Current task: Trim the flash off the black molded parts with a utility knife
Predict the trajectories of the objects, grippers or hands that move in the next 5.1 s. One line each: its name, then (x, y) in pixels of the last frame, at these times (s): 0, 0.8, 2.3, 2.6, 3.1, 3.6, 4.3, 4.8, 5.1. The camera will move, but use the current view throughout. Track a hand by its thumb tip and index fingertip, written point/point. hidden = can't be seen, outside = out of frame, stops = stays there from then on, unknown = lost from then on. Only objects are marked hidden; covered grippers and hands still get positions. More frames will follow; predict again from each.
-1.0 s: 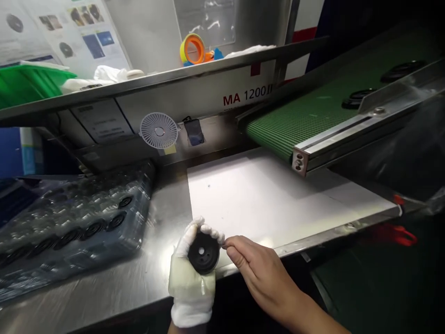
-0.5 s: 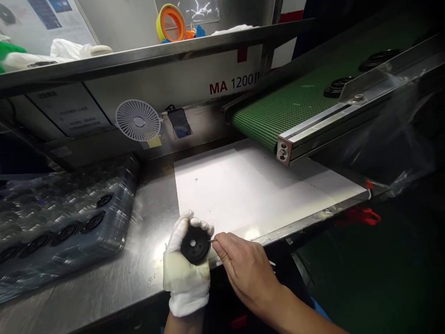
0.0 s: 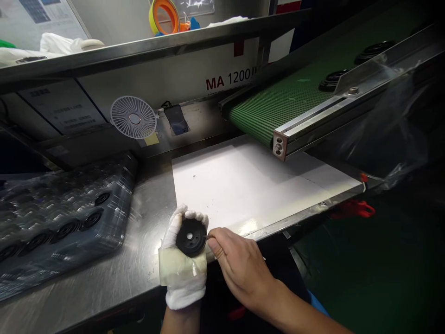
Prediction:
black round molded part: (191, 238) (190, 245) (184, 244) (182, 248) outside (190, 252) (187, 228) (188, 228) (189, 233)
white utility knife: (236, 249) (233, 255) (230, 258) (226, 270) outside (249, 275) (227, 246) stops
left hand: (181, 216)/(181, 210) (180, 228)/(185, 211) (173, 221)/(174, 216) (170, 225)/(171, 220) (156, 297)/(150, 275) (176, 222)/(176, 212) (173, 209)/(170, 201) (176, 208)/(176, 204) (179, 217)/(185, 201)
right hand: (212, 240)/(213, 250) (208, 247)/(212, 258) (206, 249)/(209, 259) (202, 262)/(205, 272) outside (216, 262)/(218, 273) (205, 239)/(206, 248) (206, 239)/(206, 248) (209, 238)/(208, 246)

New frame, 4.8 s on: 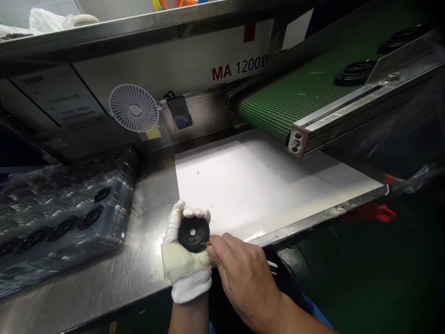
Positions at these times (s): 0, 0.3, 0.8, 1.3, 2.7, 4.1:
black round molded part: (194, 233) (195, 239) (195, 238) (194, 236) (195, 238) (184, 234)
white utility knife: (238, 255) (240, 255) (244, 254) (241, 256) (242, 256) (264, 241)
left hand: (181, 210)/(181, 206) (185, 220)/(190, 202) (182, 214)/(183, 210) (181, 214)/(182, 208) (182, 221)/(186, 207) (169, 217)/(173, 204)
right hand: (214, 245)/(214, 254) (217, 244)/(216, 253) (219, 244)/(219, 254) (215, 246)/(217, 255) (217, 246)/(216, 253) (249, 230)/(242, 235)

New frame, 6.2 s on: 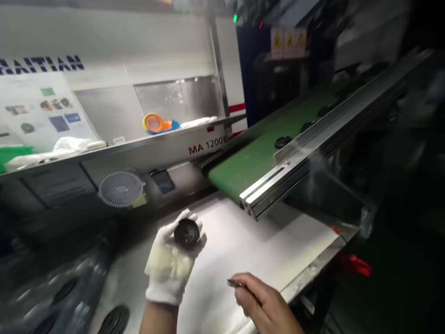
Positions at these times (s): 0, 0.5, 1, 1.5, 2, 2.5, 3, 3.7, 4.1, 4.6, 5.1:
black round molded part: (186, 234) outside outside outside outside outside outside outside outside stops
left hand: (181, 221)/(189, 211) (155, 315)/(157, 310) (151, 312)/(151, 306) (148, 313)/(150, 304) (145, 318)/(145, 308) (150, 316)/(150, 300) (149, 316)/(149, 298) (151, 319)/(153, 299) (156, 311)/(158, 295) (160, 310)/(160, 299) (159, 313)/(156, 302)

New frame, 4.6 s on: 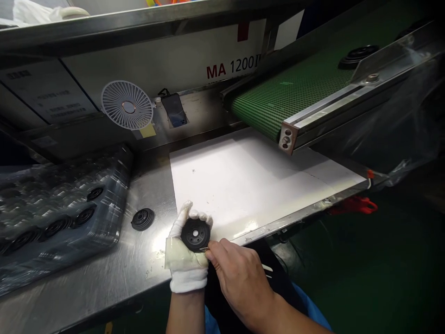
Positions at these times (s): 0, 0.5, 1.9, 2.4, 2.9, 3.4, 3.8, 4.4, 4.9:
black round molded part: (195, 234) (196, 234) (189, 239) (192, 238) (190, 240) (187, 240) (191, 237) (208, 239) (201, 232)
white utility knife: (236, 260) (237, 259) (234, 254) (239, 253) (235, 254) (237, 258) (250, 251) (265, 228) (266, 232)
left hand: (189, 212)/(188, 205) (189, 214)/(186, 206) (179, 222)/(177, 214) (180, 222)/(179, 214) (178, 225)/(182, 210) (179, 222)/(180, 213) (183, 219)/(182, 207) (192, 216)/(202, 206) (191, 217)/(199, 209)
right hand: (212, 249)/(211, 255) (213, 247)/(212, 253) (213, 243)/(213, 253) (213, 244)/(214, 254) (211, 246)/(211, 254) (220, 255)/(222, 263) (239, 248)/(232, 254) (243, 223)/(247, 223) (260, 217)/(249, 207)

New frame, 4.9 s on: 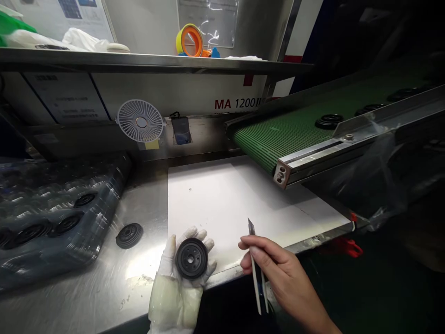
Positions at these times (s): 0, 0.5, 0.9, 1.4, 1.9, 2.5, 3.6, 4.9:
black round molded part: (191, 258) (194, 263) (195, 270) (195, 274) (196, 275) (195, 279) (193, 275) (202, 276)
white utility knife: (258, 266) (267, 294) (253, 280) (255, 280) (254, 279) (248, 274) (248, 276) (256, 273)
left hand: (184, 240)/(192, 231) (185, 239)/(192, 235) (188, 246)/(189, 238) (186, 253)/(190, 245) (196, 257)/(196, 248) (208, 266)/(199, 251) (205, 263)/(198, 250) (211, 265)/(218, 267)
right hand: (253, 249)/(242, 237) (243, 284)/(234, 271) (216, 271)/(217, 272) (217, 269)/(216, 271) (216, 267)/(216, 270) (212, 270)/(215, 276) (213, 267)/(213, 272) (228, 267)/(227, 264)

